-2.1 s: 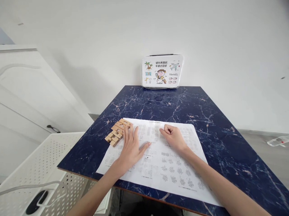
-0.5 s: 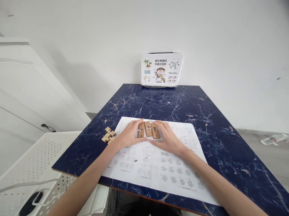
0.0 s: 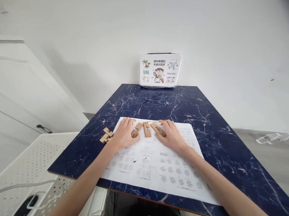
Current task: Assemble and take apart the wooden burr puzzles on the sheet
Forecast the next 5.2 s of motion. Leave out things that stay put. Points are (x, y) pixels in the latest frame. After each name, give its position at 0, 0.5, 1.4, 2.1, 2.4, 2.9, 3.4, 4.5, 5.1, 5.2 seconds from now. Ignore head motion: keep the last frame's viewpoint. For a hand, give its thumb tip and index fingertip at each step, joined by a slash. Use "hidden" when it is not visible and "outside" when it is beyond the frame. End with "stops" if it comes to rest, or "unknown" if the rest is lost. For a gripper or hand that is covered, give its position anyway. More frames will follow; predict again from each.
flat brown wooden puzzle piece: (137, 130) (136, 125) (149, 126) (148, 128) (149, 129) (148, 131) (149, 128) (145, 118) (143, 121) (144, 123)
flat brown wooden puzzle piece: (147, 129) (147, 129) (147, 129) (147, 129) (147, 129) (147, 129) (147, 129) (147, 129) (153, 130) (151, 128)
flat brown wooden puzzle piece: (158, 129) (158, 122) (155, 121) (153, 123) (153, 123) (151, 124) (148, 126) (143, 121) (140, 121) (140, 122)
left hand: (138, 134)/(137, 124) (136, 127)/(133, 128) (147, 128)/(146, 132) (146, 129)/(145, 133) (146, 129)/(147, 132) (148, 130)/(148, 132) (148, 129)/(150, 132) (143, 123)/(144, 124) (137, 119)/(140, 123) (138, 120)/(141, 123)
right hand: (158, 133)/(157, 123) (161, 126)/(160, 127) (158, 129)/(153, 119) (158, 131)/(152, 119) (158, 131)/(152, 119) (155, 133)/(150, 120) (154, 134)/(148, 122) (152, 132)/(151, 128) (158, 136)/(155, 132) (158, 134)/(156, 130)

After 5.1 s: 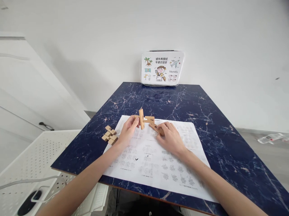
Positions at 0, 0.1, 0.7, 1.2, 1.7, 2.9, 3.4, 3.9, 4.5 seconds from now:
flat brown wooden puzzle piece: (145, 119) (146, 121) (147, 130) (148, 138) (147, 141) (146, 144) (149, 141) (182, 117) (200, 127)
flat brown wooden puzzle piece: (155, 128) (154, 126) (159, 118) (153, 127) (148, 133) (144, 138) (143, 137) (182, 117) (200, 127)
flat brown wooden puzzle piece: (142, 119) (142, 120) (146, 125) (145, 130) (147, 131) (148, 135) (152, 132) (182, 117) (201, 127)
left hand: (139, 117)/(142, 121) (140, 118)/(143, 121) (144, 121)/(145, 128) (147, 124)/(147, 130) (147, 126)/(146, 133) (147, 127)/(150, 132) (146, 124)/(148, 131) (132, 131)/(133, 123) (117, 138)/(111, 128)
right hand: (160, 134)/(157, 130) (160, 132)/(158, 129) (164, 121)/(161, 125) (159, 126)/(154, 126) (155, 130)/(151, 128) (151, 137)/(152, 137) (155, 134)/(156, 137) (185, 117)/(189, 120) (179, 144)/(181, 136)

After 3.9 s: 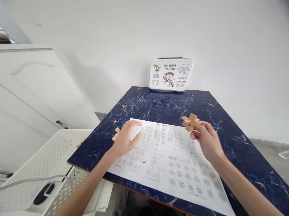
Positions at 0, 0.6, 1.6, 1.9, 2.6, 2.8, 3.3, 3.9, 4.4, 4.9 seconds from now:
flat brown wooden puzzle piece: (191, 122) (208, 134) stops
flat brown wooden puzzle piece: (191, 122) (208, 134) stops
flat brown wooden puzzle piece: (191, 122) (209, 134) stops
pale notched wooden block: (115, 137) (117, 139) (157, 138) (156, 138) (152, 126) (154, 125) (152, 121) (146, 122) (150, 118) (155, 120)
pale notched wooden block: (121, 140) (120, 140) (165, 137) (164, 138) stops
pale notched wooden block: (118, 130) (121, 136) (164, 134) (164, 134) (166, 130) (171, 125) (178, 121) (172, 126) (171, 124) (167, 123)
left hand: (141, 133)/(142, 126) (126, 139)/(121, 129) (167, 144)/(167, 127) (164, 150)/(162, 126) (155, 134)/(155, 121) (156, 132)/(157, 120) (152, 118)/(153, 118) (149, 115)/(152, 120) (152, 118)/(154, 121) (157, 124)/(160, 124)
right hand: (193, 123)/(197, 126) (187, 149)/(189, 141) (170, 127)/(170, 128) (169, 129)/(168, 128) (164, 134)/(166, 124) (171, 125)/(169, 121) (184, 116)/(172, 121) (175, 122)/(171, 129) (174, 122)/(171, 126) (168, 127)/(163, 128)

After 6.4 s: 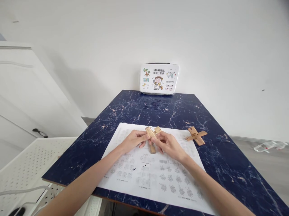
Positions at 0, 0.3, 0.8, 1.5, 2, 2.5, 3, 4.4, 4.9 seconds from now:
pale notched wooden block: (156, 131) (156, 131) (146, 127) (145, 127) (148, 129) (147, 133) (148, 134) (174, 130) (183, 140)
pale notched wooden block: (153, 148) (153, 148) (152, 146) (156, 134) (153, 134) (151, 137) (151, 137) (174, 130) (183, 140)
pale notched wooden block: (151, 133) (151, 133) (141, 126) (144, 131) (146, 134) (147, 138) (150, 138) (174, 130) (183, 140)
left hand: (151, 135)/(151, 144) (152, 133)/(150, 141) (144, 124)/(143, 131) (146, 125)/(147, 131) (147, 127)/(149, 128) (148, 131)/(149, 131) (154, 145)/(153, 130) (147, 130)/(147, 125) (146, 145)/(148, 147)
right hand: (151, 139)/(154, 142) (150, 138)/(154, 142) (148, 155)/(148, 140) (155, 135)/(154, 129) (156, 137)/(152, 133) (153, 140)/(150, 134) (155, 138)/(152, 133) (163, 128)/(164, 127) (146, 147)/(147, 150)

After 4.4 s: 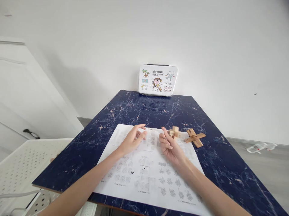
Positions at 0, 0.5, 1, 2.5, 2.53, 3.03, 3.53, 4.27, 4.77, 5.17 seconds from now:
flat brown wooden puzzle piece: (195, 138) (195, 138) (195, 138) (195, 138) (195, 138) (195, 138) (195, 138) hidden hidden (181, 119)
flat brown wooden puzzle piece: (195, 138) (195, 138) (195, 138) (195, 138) (195, 138) (195, 138) (195, 138) hidden hidden (181, 119)
flat brown wooden puzzle piece: (195, 138) (195, 138) (195, 138) (195, 138) (195, 138) (195, 138) (195, 138) hidden hidden (182, 119)
pale notched wooden block: (174, 133) (184, 142) stops
pale notched wooden block: (174, 133) (184, 142) stops
pale notched wooden block: (174, 133) (184, 142) stops
left hand: (147, 132)/(147, 127) (146, 147)/(148, 149) (143, 148)/(146, 150) (144, 147)/(147, 149) (144, 147)/(147, 149) (144, 146)/(149, 148) (147, 145)/(149, 147) (148, 144)/(148, 147) (148, 144)/(148, 147) (148, 143)/(149, 143)
right hand: (163, 130)/(164, 129) (146, 149)/(146, 153) (145, 152)/(143, 154) (145, 151)/(142, 153) (145, 150)/(142, 153) (145, 149)/(143, 152) (146, 146)/(152, 155) (191, 116)/(202, 131) unknown

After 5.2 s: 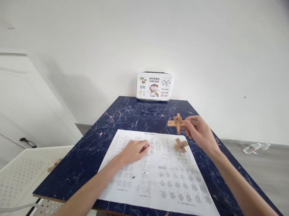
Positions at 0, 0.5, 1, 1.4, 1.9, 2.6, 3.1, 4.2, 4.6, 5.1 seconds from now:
flat brown wooden puzzle piece: (178, 124) (146, 142) (146, 142) (147, 143) (146, 142) (148, 142) (146, 143) (146, 145) (147, 144) (149, 135)
flat brown wooden puzzle piece: (178, 124) (148, 142) (148, 141) (149, 142) (149, 141) (149, 141) (149, 142) (154, 144) (155, 143) (160, 136)
flat brown wooden puzzle piece: (178, 124) (148, 142) (149, 142) (149, 142) (149, 142) (149, 142) (149, 143) (152, 142) (152, 141) (142, 133)
left hand: (148, 147)/(149, 148) (151, 152)/(149, 132) (153, 153)/(151, 133) (154, 153)/(151, 132) (153, 152)/(150, 132) (153, 154)/(151, 135) (153, 155)/(151, 132) (153, 151)/(151, 140) (151, 146)/(150, 147) (145, 136)/(144, 143)
right hand: (184, 121)/(185, 123) (154, 140)/(154, 142) (153, 143)/(153, 142) (153, 142)/(154, 141) (154, 141)/(155, 143) (154, 142)/(155, 143) (153, 143)/(155, 144) (151, 148)/(154, 142) (152, 147)/(154, 144) (159, 139)/(159, 140)

